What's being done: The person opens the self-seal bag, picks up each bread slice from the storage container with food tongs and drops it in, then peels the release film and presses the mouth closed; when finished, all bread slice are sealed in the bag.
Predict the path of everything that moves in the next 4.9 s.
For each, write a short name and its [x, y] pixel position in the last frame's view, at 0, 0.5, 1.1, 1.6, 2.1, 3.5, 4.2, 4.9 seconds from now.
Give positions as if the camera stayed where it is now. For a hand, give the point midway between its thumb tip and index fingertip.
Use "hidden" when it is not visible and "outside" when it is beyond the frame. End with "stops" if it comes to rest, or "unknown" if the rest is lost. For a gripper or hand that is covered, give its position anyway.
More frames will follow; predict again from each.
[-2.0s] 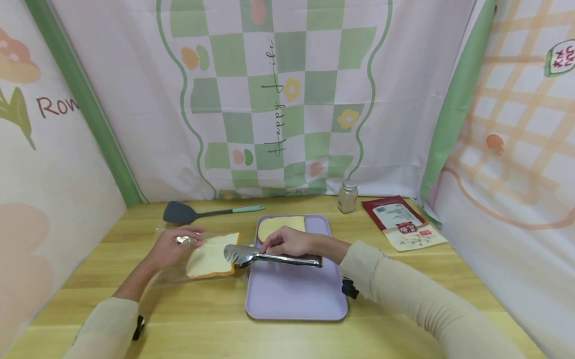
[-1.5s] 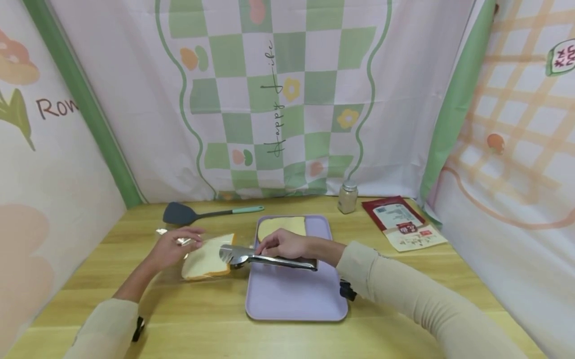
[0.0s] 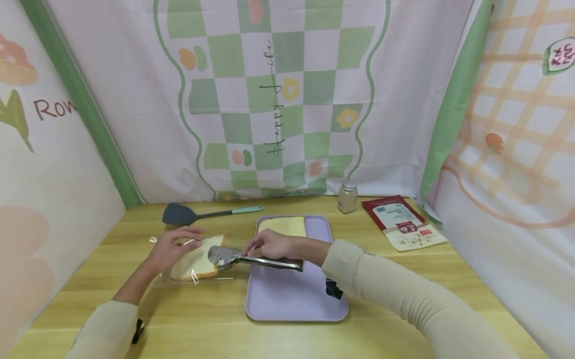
metal food tongs: [254, 260] [254, 264] [262, 262] [269, 248] [267, 245] [279, 267] [320, 257] [350, 237]
right hand: [257, 256] [257, 260] [263, 257] [272, 245] [271, 243] [285, 261] [324, 251] [355, 231]

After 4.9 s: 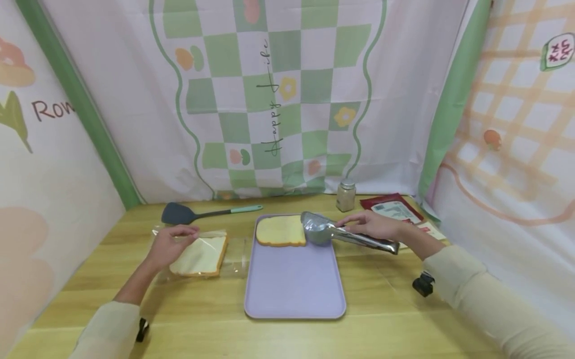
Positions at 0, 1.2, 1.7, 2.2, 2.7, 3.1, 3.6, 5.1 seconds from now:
metal food tongs: [348, 235] [342, 233] [342, 229] [346, 236] [344, 234] [337, 235] [333, 236] [337, 240]
right hand: [353, 229] [347, 228] [345, 224] [351, 231] [350, 229] [343, 230] [338, 232] [340, 236]

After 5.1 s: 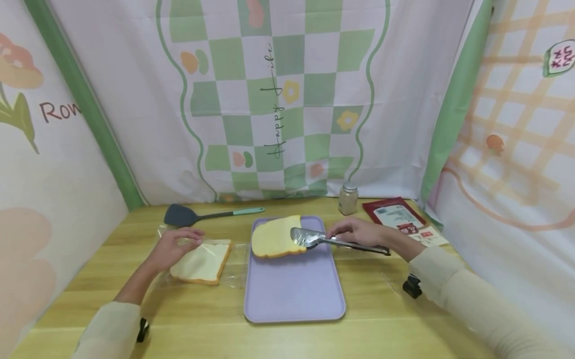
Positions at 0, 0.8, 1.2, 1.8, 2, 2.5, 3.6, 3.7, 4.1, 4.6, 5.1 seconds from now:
metal food tongs: [339, 242] [321, 249] [319, 245] [318, 242] [318, 237] [317, 246] [312, 257] [312, 257] [310, 259] [311, 259] [315, 259]
yellow bread slice: [278, 237] [257, 259] [257, 255] [258, 249] [257, 242] [255, 248] [248, 254] [248, 254] [245, 258] stops
left hand: [214, 243] [211, 243] [212, 243] [214, 243] [214, 243] [212, 241] [218, 241] [224, 238] [236, 239] [237, 242] [241, 233]
right hand: [342, 239] [326, 246] [324, 243] [322, 240] [322, 237] [321, 243] [316, 252] [316, 253] [314, 254] [314, 256] [319, 255]

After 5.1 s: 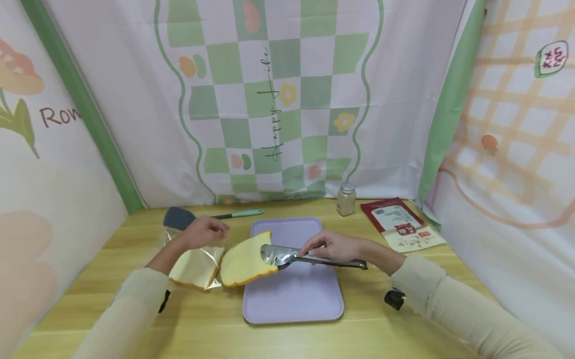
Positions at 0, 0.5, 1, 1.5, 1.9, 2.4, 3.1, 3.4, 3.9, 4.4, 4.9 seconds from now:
pale bread slice with orange crust: [195, 268] [197, 268] [195, 269] [193, 269] [195, 266] [195, 269] [189, 271] [173, 278] stops
left hand: [239, 235] [241, 232] [217, 243] [215, 250] [215, 246] [220, 253] stops

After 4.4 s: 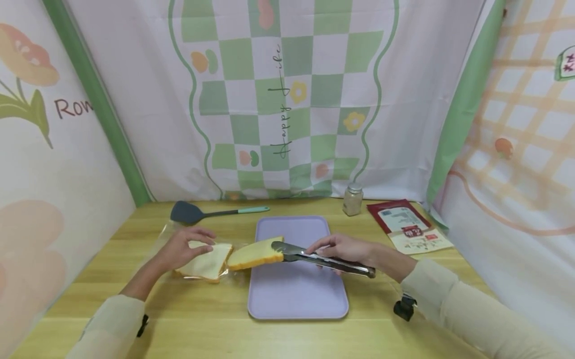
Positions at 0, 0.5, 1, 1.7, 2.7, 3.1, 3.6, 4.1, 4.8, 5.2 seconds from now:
metal food tongs: [322, 260] [321, 265] [319, 265] [315, 266] [316, 267] [314, 266] [310, 267] [304, 266] [303, 268] [302, 272]
pale bread slice with orange crust: [204, 262] [204, 262] [204, 262] [204, 262] [204, 262] [204, 262] [204, 262] [204, 262] [180, 269] [179, 269]
yellow bread slice: [255, 254] [256, 252] [254, 256] [251, 260] [254, 259] [254, 255] [247, 257] [242, 254] [238, 259] [237, 267]
clear self-seal bag: [199, 259] [199, 260] [198, 260] [194, 260] [186, 260] [183, 261] [183, 260] [181, 261] stops
left hand: [225, 247] [224, 246] [225, 245] [223, 245] [243, 241] [239, 237] [241, 238] [238, 238] [236, 235] [236, 242]
right hand: [324, 253] [320, 256] [319, 257] [317, 262] [317, 262] [315, 259] [312, 261] [306, 262] [306, 265] [304, 269]

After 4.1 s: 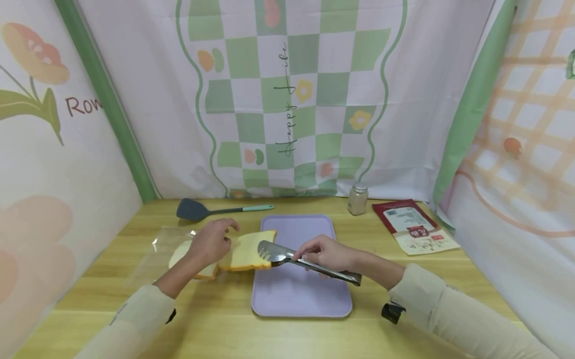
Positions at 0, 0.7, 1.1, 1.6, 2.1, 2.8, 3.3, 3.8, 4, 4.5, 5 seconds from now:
metal food tongs: [308, 264] [308, 266] [307, 270] [305, 268] [297, 270] [283, 272] [276, 275] [275, 278] [274, 278] [269, 279] [261, 279]
yellow bread slice: [247, 251] [243, 256] [242, 264] [239, 261] [237, 253] [228, 256] [222, 260] [221, 258] [221, 257] [220, 256] [216, 257]
clear self-seal bag: [187, 257] [186, 258] [186, 260] [186, 259] [188, 257] [192, 257] [202, 259] stops
left hand: [243, 236] [241, 233] [241, 240] [241, 234] [239, 229] [244, 230] [253, 229] [230, 246] [230, 246] [229, 242] [230, 241]
right hand: [311, 260] [310, 263] [309, 267] [306, 265] [300, 266] [287, 267] [281, 268] [278, 270] [277, 271] [272, 271] [264, 272]

